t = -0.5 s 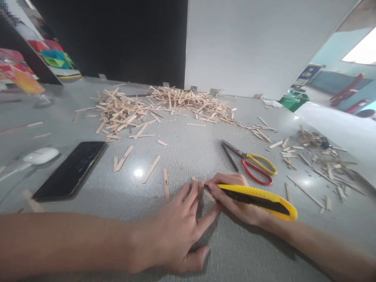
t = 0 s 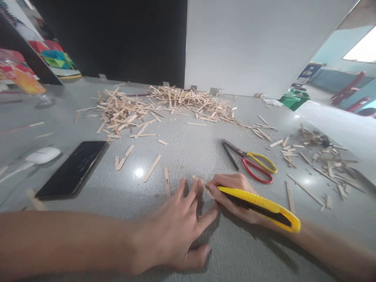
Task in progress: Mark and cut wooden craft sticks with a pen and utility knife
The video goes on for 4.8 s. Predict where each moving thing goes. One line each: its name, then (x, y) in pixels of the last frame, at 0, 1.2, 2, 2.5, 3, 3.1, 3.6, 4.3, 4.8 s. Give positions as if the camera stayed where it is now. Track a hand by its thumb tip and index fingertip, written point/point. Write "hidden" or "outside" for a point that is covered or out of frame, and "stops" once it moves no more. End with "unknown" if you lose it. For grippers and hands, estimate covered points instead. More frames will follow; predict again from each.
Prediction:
yellow utility knife: (256, 205) (263, 193) (247, 168) (276, 181) (224, 194) (223, 195) (221, 196) (222, 194) (219, 195)
wooden craft stick: (207, 192) (208, 192) (208, 145) (216, 155) (197, 196) stops
left hand: (212, 250)/(215, 205) (209, 241)/(221, 202) (196, 155)/(191, 170) (199, 161)/(186, 184) (188, 190)/(186, 201) (189, 191)/(185, 203) (191, 193)/(186, 203) (189, 194)/(183, 202) (187, 195)/(186, 204)
right hand: (210, 189)/(216, 199) (219, 176)/(215, 177) (241, 158)/(253, 133) (259, 186)/(245, 159) (230, 197)/(230, 206) (226, 199)/(229, 206) (223, 201)/(227, 206) (238, 194)/(229, 201) (241, 197)/(231, 203)

